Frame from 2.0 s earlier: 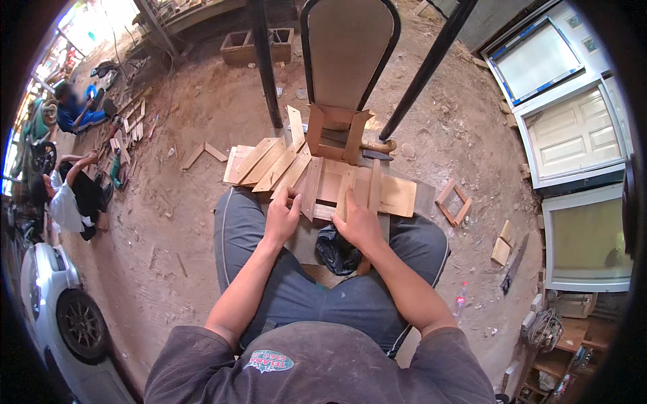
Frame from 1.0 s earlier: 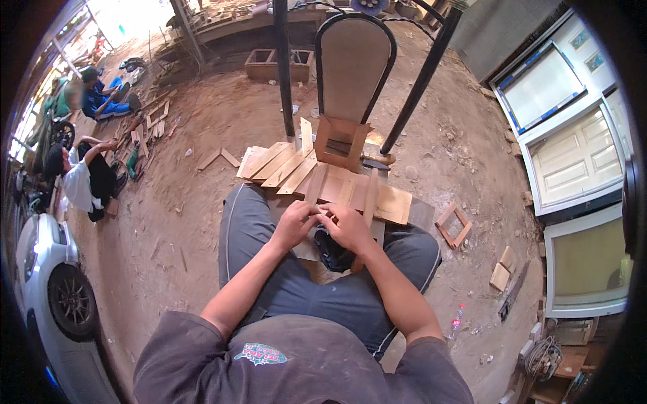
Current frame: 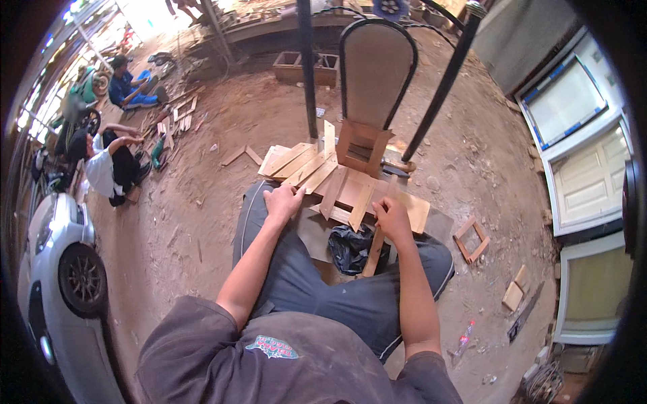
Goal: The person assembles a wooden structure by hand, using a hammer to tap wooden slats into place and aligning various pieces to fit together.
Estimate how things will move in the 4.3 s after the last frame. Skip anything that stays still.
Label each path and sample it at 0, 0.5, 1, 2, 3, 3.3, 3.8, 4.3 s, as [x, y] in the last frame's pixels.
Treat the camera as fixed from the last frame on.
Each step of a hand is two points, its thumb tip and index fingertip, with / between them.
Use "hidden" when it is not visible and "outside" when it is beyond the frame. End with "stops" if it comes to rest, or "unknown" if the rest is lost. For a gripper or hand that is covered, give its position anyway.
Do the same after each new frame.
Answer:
light mitred wooden slat: [319, 176] [321, 159] [351, 193] [364, 176] [355, 178] stops
left hand: [305, 188]/[295, 196] [298, 180]/[295, 181] [321, 202]/[319, 194] [336, 170]/[338, 166] [337, 179]/[334, 172] stops
right hand: [374, 203]/[378, 212] [390, 194]/[387, 200] [394, 189]/[388, 191] [397, 184]/[394, 186] [384, 186]/[386, 191] stops

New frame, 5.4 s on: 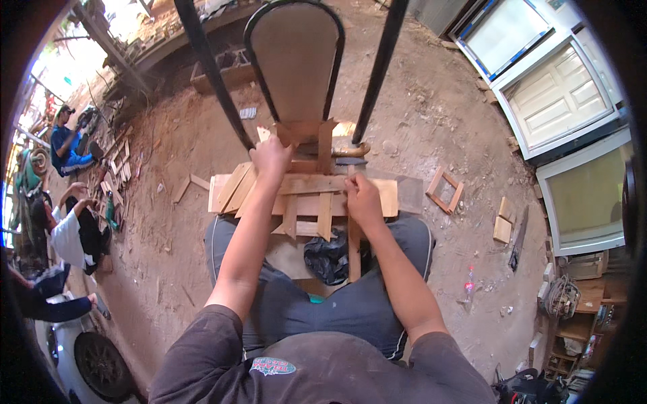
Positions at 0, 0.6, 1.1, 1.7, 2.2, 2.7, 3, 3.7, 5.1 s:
square reddish wooden frame: [305, 147] [275, 144] [290, 253] [299, 268] [287, 264] [276, 265] [271, 248] [291, 133] [304, 137]
left hand: [293, 144]/[277, 146] [257, 126]/[250, 105] [302, 207]/[355, 188] [312, 218]/[376, 225] [330, 220]/[358, 237] [336, 233]/[354, 239] [303, 201]/[298, 197] [271, 122]/[258, 122] [290, 192]/[284, 178]
right hand: [348, 181]/[352, 183] [367, 165]/[365, 168] [369, 162]/[365, 168] [366, 162]/[364, 170] [363, 163]/[361, 172] [361, 166]/[359, 173] [357, 167]/[356, 174] [373, 162]/[369, 170] [349, 186]/[352, 188]

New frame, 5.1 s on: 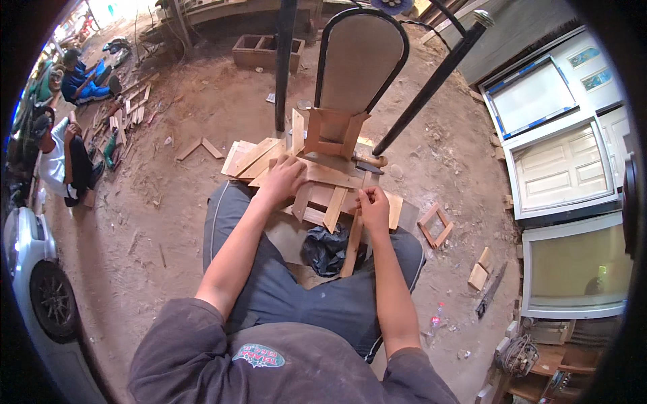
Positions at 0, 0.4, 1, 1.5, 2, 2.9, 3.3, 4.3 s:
three-sided wooden slat frame: [316, 206] [316, 206] [316, 206] [316, 206] [321, 204] [330, 196] [325, 202] [316, 201]
light mitred wooden slat: [328, 175] [298, 141] [266, 122] [269, 123] [271, 124] [296, 159] [317, 171] [310, 168]
left hand: [304, 180]/[303, 166] [294, 158]/[288, 147] [268, 140]/[265, 136] [265, 139]/[263, 136] [263, 140]/[262, 136] [296, 163]/[294, 157] [300, 173]/[298, 169] [291, 180]/[289, 175]
right hand: [360, 190]/[361, 194] [364, 192]/[364, 193] [354, 209]/[349, 206] [311, 224]/[301, 229] [308, 217]/[305, 219] [318, 218]/[317, 220] [315, 222]/[313, 223] [304, 220]/[302, 224]

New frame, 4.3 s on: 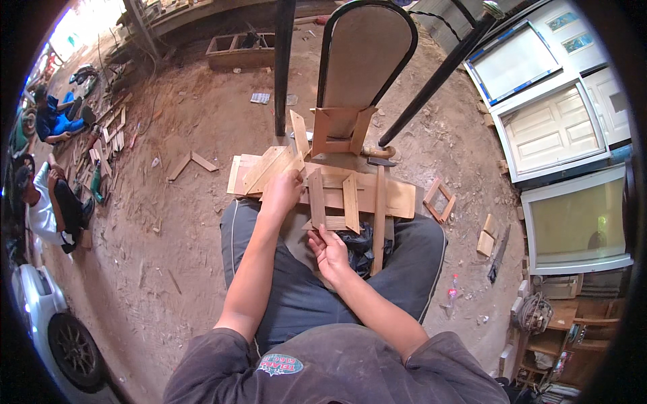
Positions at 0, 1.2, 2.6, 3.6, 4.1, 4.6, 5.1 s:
left hand: [301, 186]/[298, 181] [313, 183]/[303, 172] [322, 195]/[303, 172] [322, 195]/[305, 172] [320, 192]/[304, 169] [325, 197]/[308, 174] [324, 203]/[308, 171]
right hand: [323, 225]/[320, 228] [319, 225]/[314, 227] [337, 207]/[350, 185] stops

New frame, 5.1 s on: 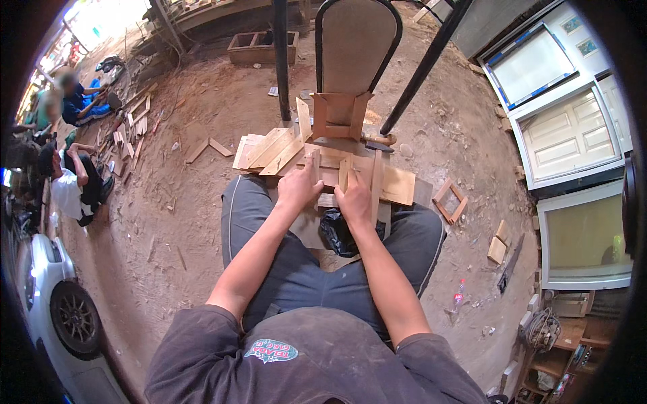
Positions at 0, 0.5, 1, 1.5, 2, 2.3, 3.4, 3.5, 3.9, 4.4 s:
right hand: [338, 186]/[350, 168] [337, 186]/[352, 166] [336, 185]/[350, 167] [337, 185]/[350, 167] [335, 187]/[351, 167] [335, 187]/[349, 167] [366, 176]/[372, 161] [360, 179]/[369, 164] [335, 190]/[353, 166] [336, 190]/[353, 167]

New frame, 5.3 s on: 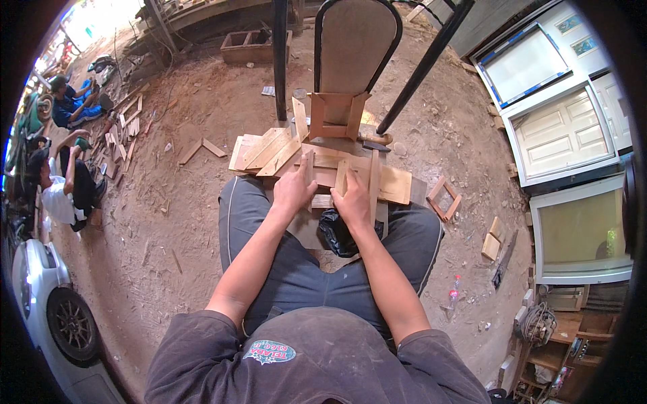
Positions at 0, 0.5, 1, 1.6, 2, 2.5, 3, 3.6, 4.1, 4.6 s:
left hand: [314, 183]/[302, 153] [316, 183]/[306, 154] [315, 184]/[307, 156] [315, 187]/[307, 157] [314, 188]/[306, 160] [313, 188]/[306, 160] [315, 188]/[309, 163] stops
right hand: [335, 190]/[351, 165] [335, 190]/[349, 166] [333, 191]/[347, 167] [332, 190]/[347, 167] [330, 189]/[345, 166] [330, 190]/[344, 166] [353, 172]/[354, 162] [328, 159]/[328, 154] [325, 156]/[325, 153] [324, 163]/[323, 155]

